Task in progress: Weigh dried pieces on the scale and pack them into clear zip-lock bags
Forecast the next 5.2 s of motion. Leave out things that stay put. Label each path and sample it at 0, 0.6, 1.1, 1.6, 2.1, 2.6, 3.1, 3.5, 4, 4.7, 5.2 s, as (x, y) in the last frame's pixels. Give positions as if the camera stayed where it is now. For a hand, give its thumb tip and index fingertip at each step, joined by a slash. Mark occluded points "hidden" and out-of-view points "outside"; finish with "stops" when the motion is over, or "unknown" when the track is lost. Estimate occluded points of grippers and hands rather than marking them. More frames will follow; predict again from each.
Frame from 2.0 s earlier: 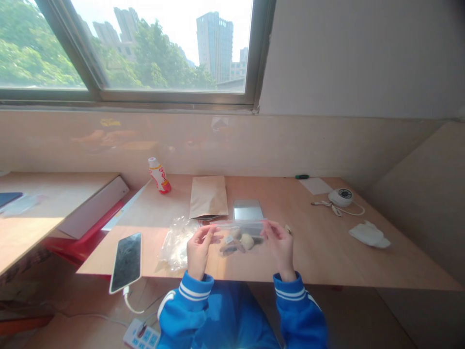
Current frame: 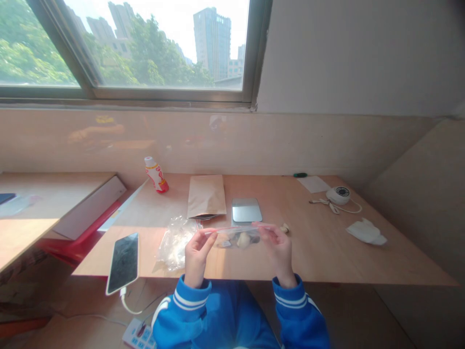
left hand: (216, 234)/(215, 232) (221, 235)/(220, 232) (223, 234)/(222, 232) (225, 235)/(225, 229) (227, 237)/(227, 235) (231, 242)/(231, 235) (232, 241)/(232, 240) (235, 242)/(235, 238) (234, 239)/(233, 242) (234, 237)/(233, 241) (235, 238)/(229, 248)
right hand: (260, 228)/(258, 229) (255, 231)/(252, 229) (256, 228)/(251, 227) (255, 229)/(256, 220) (249, 234)/(247, 234) (251, 237)/(249, 233) (246, 239)/(243, 241) (247, 235)/(242, 234) (242, 238)/(240, 239) stops

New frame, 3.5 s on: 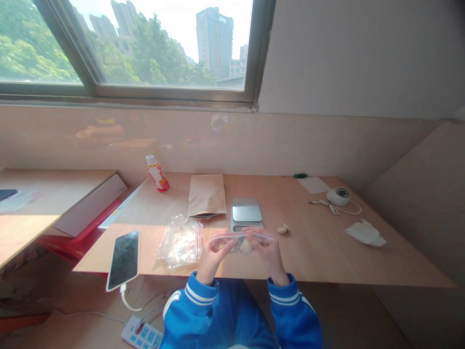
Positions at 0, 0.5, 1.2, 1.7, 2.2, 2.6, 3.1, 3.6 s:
small clear zip-lock bag with dried pieces: (240, 243) (238, 243) (237, 243) (238, 244) (244, 240) (274, 212) (280, 213) (280, 213)
loose beige dried piece: (283, 230) (283, 230) (283, 230) (283, 230) (283, 230) (283, 230) (282, 228) (257, 211)
left hand: (235, 240)/(235, 237) (234, 238)/(233, 241) (235, 236)/(233, 240) (235, 237)/(229, 247) (231, 221)/(236, 236) (211, 229)/(219, 237) (212, 232)/(217, 237) (211, 233)/(215, 235)
right hand: (247, 234)/(242, 233) (243, 237)/(241, 238) (241, 234)/(238, 237) (240, 235)/(238, 238) (263, 223)/(250, 230) (290, 196)/(284, 204) (281, 230)/(281, 227) (257, 211)/(257, 210)

